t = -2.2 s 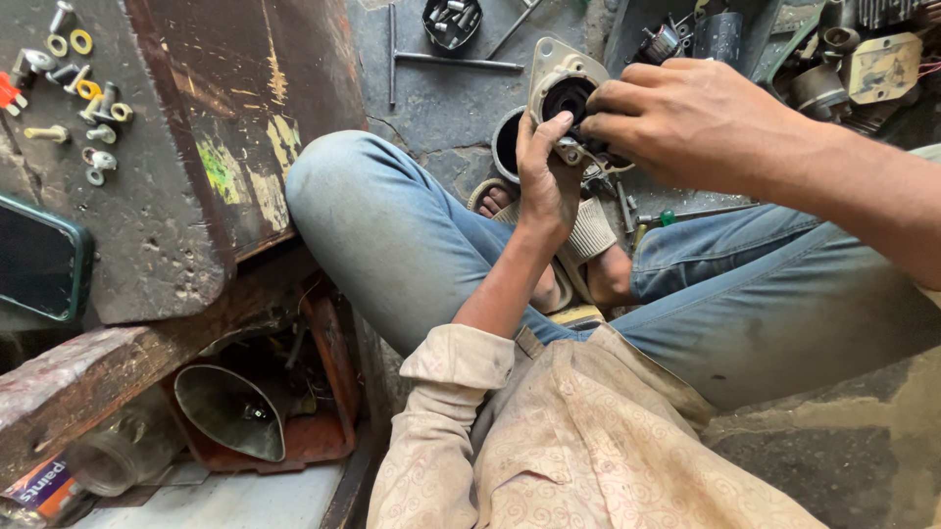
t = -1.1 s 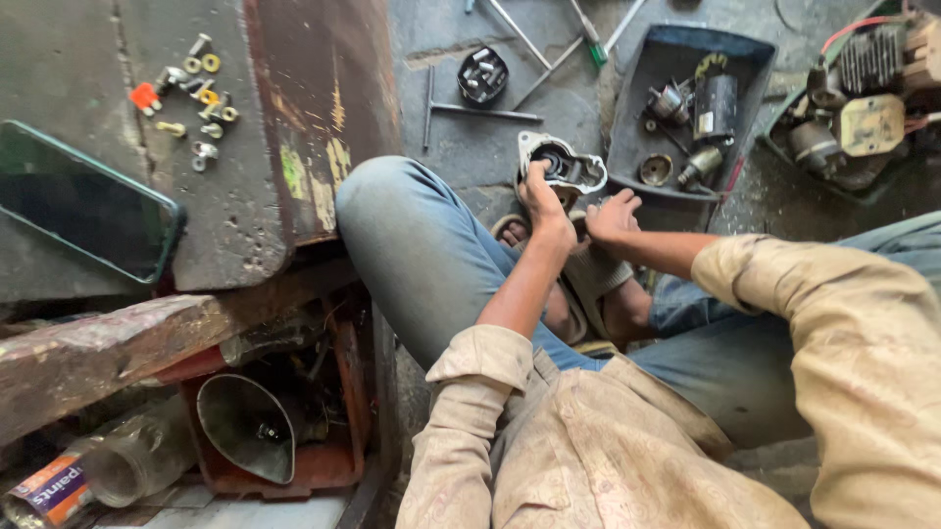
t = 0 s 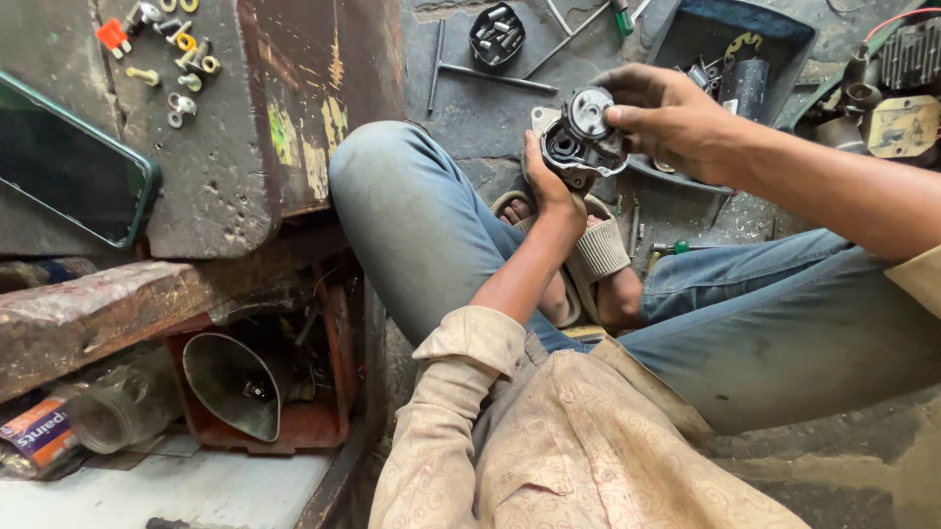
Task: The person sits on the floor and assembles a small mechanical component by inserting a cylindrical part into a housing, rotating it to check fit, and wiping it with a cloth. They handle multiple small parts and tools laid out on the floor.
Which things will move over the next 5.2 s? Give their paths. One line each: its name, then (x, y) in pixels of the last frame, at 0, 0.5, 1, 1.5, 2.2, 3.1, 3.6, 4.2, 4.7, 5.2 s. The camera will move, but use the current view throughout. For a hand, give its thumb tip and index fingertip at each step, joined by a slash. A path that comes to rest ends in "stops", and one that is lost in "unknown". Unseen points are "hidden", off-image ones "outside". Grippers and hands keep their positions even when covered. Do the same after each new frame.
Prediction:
black cylindrical gear and shaft assembly: (591, 113) (581, 139) (582, 142) (582, 151) (583, 153) (586, 150) (586, 151) (585, 155) stops
left hand: (527, 135)/(559, 117) (539, 131)/(573, 121) (547, 134)/(578, 124) (550, 139)/(579, 128) (551, 142)/(581, 130) (553, 143)/(580, 132) (549, 142)/(573, 133) (554, 147)/(579, 137) (546, 136)/(570, 134) (544, 133)/(576, 124)
right hand: (600, 114)/(586, 84) (595, 145)/(581, 107) (590, 179)/(590, 105) (596, 177)/(581, 119) (595, 192)/(590, 124) (590, 183)/(601, 119) (586, 187)/(598, 127) (588, 188)/(600, 132) (594, 197)/(599, 140) (598, 198)/(603, 133)

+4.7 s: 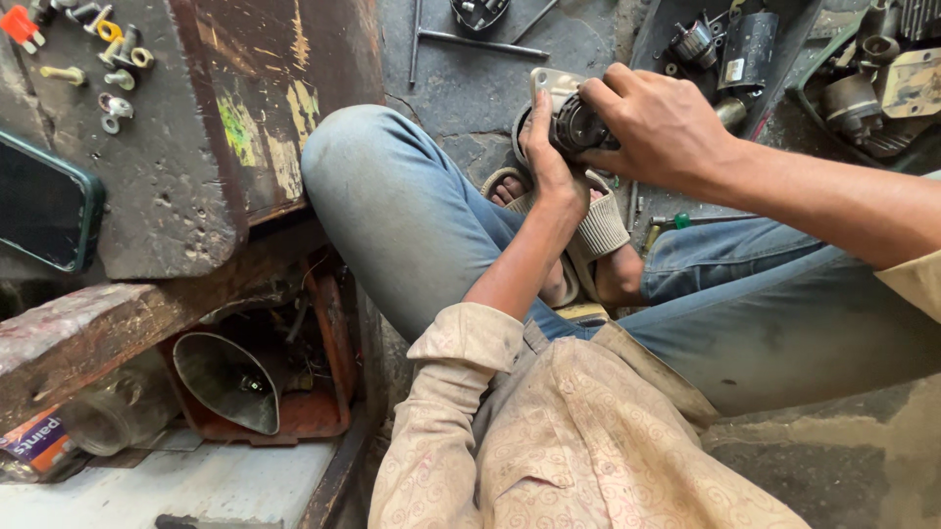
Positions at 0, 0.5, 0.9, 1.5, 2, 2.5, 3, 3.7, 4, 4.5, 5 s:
silver flanged starter motor housing: (562, 106) (558, 106) (560, 106) (566, 107) (567, 109) (566, 113) (599, 122) (624, 137) (619, 147) stops
black cylindrical gear and shaft assembly: (581, 123) (582, 121) (582, 122) (588, 124) (587, 125) (592, 123) (621, 122) (647, 134) (641, 152) (635, 151) (628, 146)
left hand: (536, 97)/(562, 93) (534, 94)/(569, 82) (535, 99)/(572, 92) (548, 96)/(566, 99) (552, 100)/(566, 101) (548, 100)/(542, 111) (581, 95)/(580, 111) (611, 106)/(601, 128) (607, 112)/(595, 135) (601, 108)/(599, 130) (595, 102)/(597, 121)
right hand: (592, 162)/(596, 98) (597, 164)/(601, 90) (591, 163)/(600, 94) (594, 162)/(601, 94) (595, 163)/(599, 99) (594, 161)/(609, 102) (602, 62)/(614, 59) (607, 44)/(636, 82) (608, 51)/(625, 83) (613, 46)/(626, 77) (599, 52)/(610, 82)

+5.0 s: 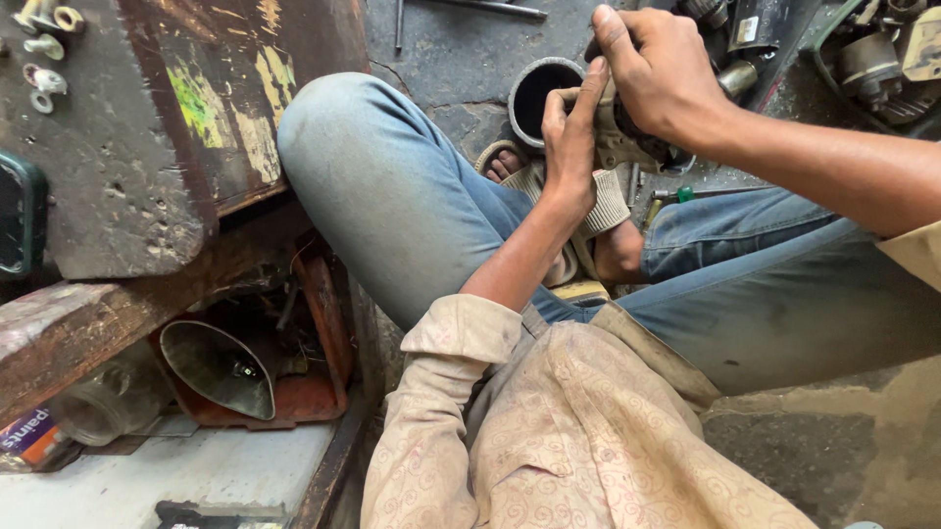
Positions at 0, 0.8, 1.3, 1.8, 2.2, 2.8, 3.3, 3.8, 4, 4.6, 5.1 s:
silver flanged starter motor housing: (613, 123) (612, 131) (606, 124) (617, 78) (605, 89) (605, 93) (604, 89) (600, 84) stops
black cylindrical gear and shaft assembly: (629, 121) hidden hidden (595, 131) (598, 145) (597, 151) (595, 148) (590, 141) (593, 141) (589, 138) (581, 138)
left hand: (594, 71)/(596, 91) (597, 78)/(595, 88) (594, 70)/(604, 72) (559, 59)/(607, 49) (554, 73)/(592, 45) (552, 78)/(594, 48) (559, 69)/(593, 48) (552, 63)/(590, 38) (555, 56)/(590, 43) (548, 56)/(594, 40) (538, 59)/(587, 43)
right hand: (600, 15)/(611, 49) (609, 9)/(615, 52) (612, 23)/(611, 46) (618, 169)/(647, 24) (628, 168)/(654, 50) (622, 176)/(653, 64) (617, 174)/(646, 60) (611, 169)/(640, 58) (612, 170)/(635, 53) (608, 172)/(635, 47) (602, 172)/(629, 49)

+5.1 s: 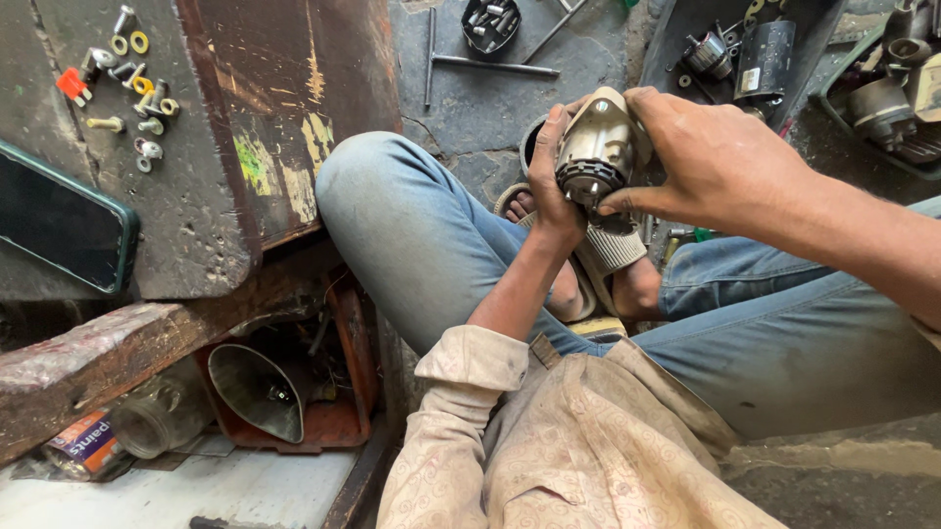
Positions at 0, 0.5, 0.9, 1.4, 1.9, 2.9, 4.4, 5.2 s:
silver flanged starter motor housing: (601, 132) (604, 122) (593, 126) (626, 128) (741, 189) (706, 206) (705, 205) (697, 202)
black cylindrical gear and shaft assembly: (590, 181) (599, 166) (629, 131) (622, 104) (763, 203) (726, 227) (708, 231) (698, 229)
left hand: (550, 113)/(595, 98) (564, 111)/(599, 105) (531, 118)/(554, 115) (615, 117)/(607, 83) (727, 237)/(758, 159) (723, 255)/(741, 199) (732, 275)/(698, 128) (717, 270)/(710, 146)
right hand: (607, 212)/(628, 104) (621, 195)/(632, 87) (595, 165)/(628, 89) (657, 65)/(616, 99) (803, 145)/(733, 126) (783, 152)/(719, 147) (769, 151)/(708, 155) (756, 148)/(712, 156)

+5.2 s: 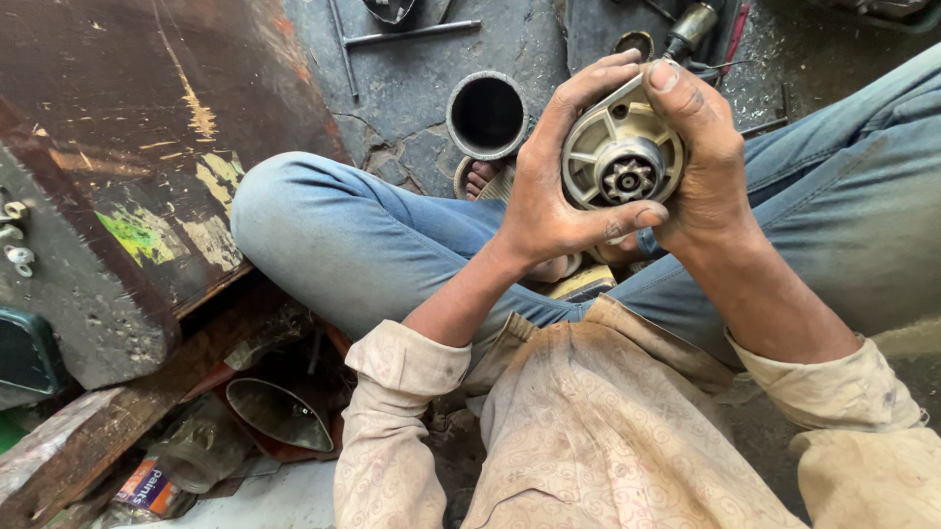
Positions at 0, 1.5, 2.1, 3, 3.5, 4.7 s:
silver flanged starter motor housing: (622, 147) (638, 151) (636, 134) (568, 108) (574, 104) (578, 112)
black cylindrical gear and shaft assembly: (629, 176) (649, 190) (643, 154) (624, 108) (620, 109) (626, 117)
left hand: (656, 218)/(621, 81) (663, 217)/(650, 138) (657, 191)/(641, 158) (577, 93)/(522, 68) (594, 99)/(529, 69) (562, 100)/(538, 78)
right hand: (669, 73)/(631, 90) (722, 47)/(668, 61) (685, 77)/(634, 93) (609, 106)/(612, 94) (631, 94)/(620, 95) (582, 110)/(611, 64)

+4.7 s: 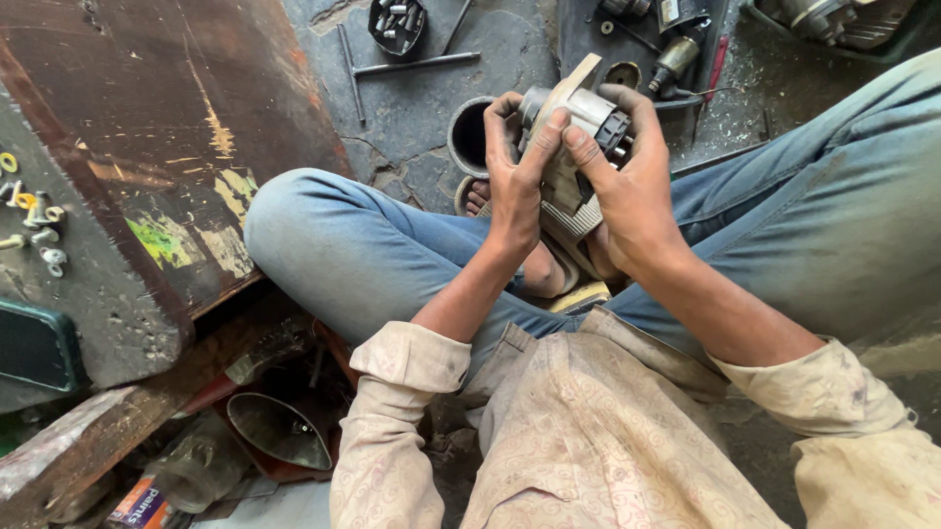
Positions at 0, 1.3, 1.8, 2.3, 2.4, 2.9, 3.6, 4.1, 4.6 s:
silver flanged starter motor housing: (568, 132) (548, 121) (546, 114) (549, 112) (547, 110) (555, 98) (547, 114) (557, 106) (556, 101)
black cylindrical gear and shaft assembly: (612, 137) (575, 146) (574, 138) (589, 122) (583, 122) (591, 96) (577, 109) (590, 102) (591, 109)
left hand: (553, 122)/(531, 103) (506, 112)/(534, 106) (507, 100)/(545, 93) (514, 93)/(526, 106) (513, 101)/(519, 107) (473, 122)/(502, 105) (475, 115)/(517, 94) stops
right hand: (570, 130)/(597, 89) (528, 181)/(581, 97) (534, 168)/(595, 103) (548, 149)/(604, 87) (541, 153)/(601, 83) (552, 120)/(593, 59) (545, 127)/(580, 71) (555, 116)/(598, 59) (558, 123)/(602, 65)

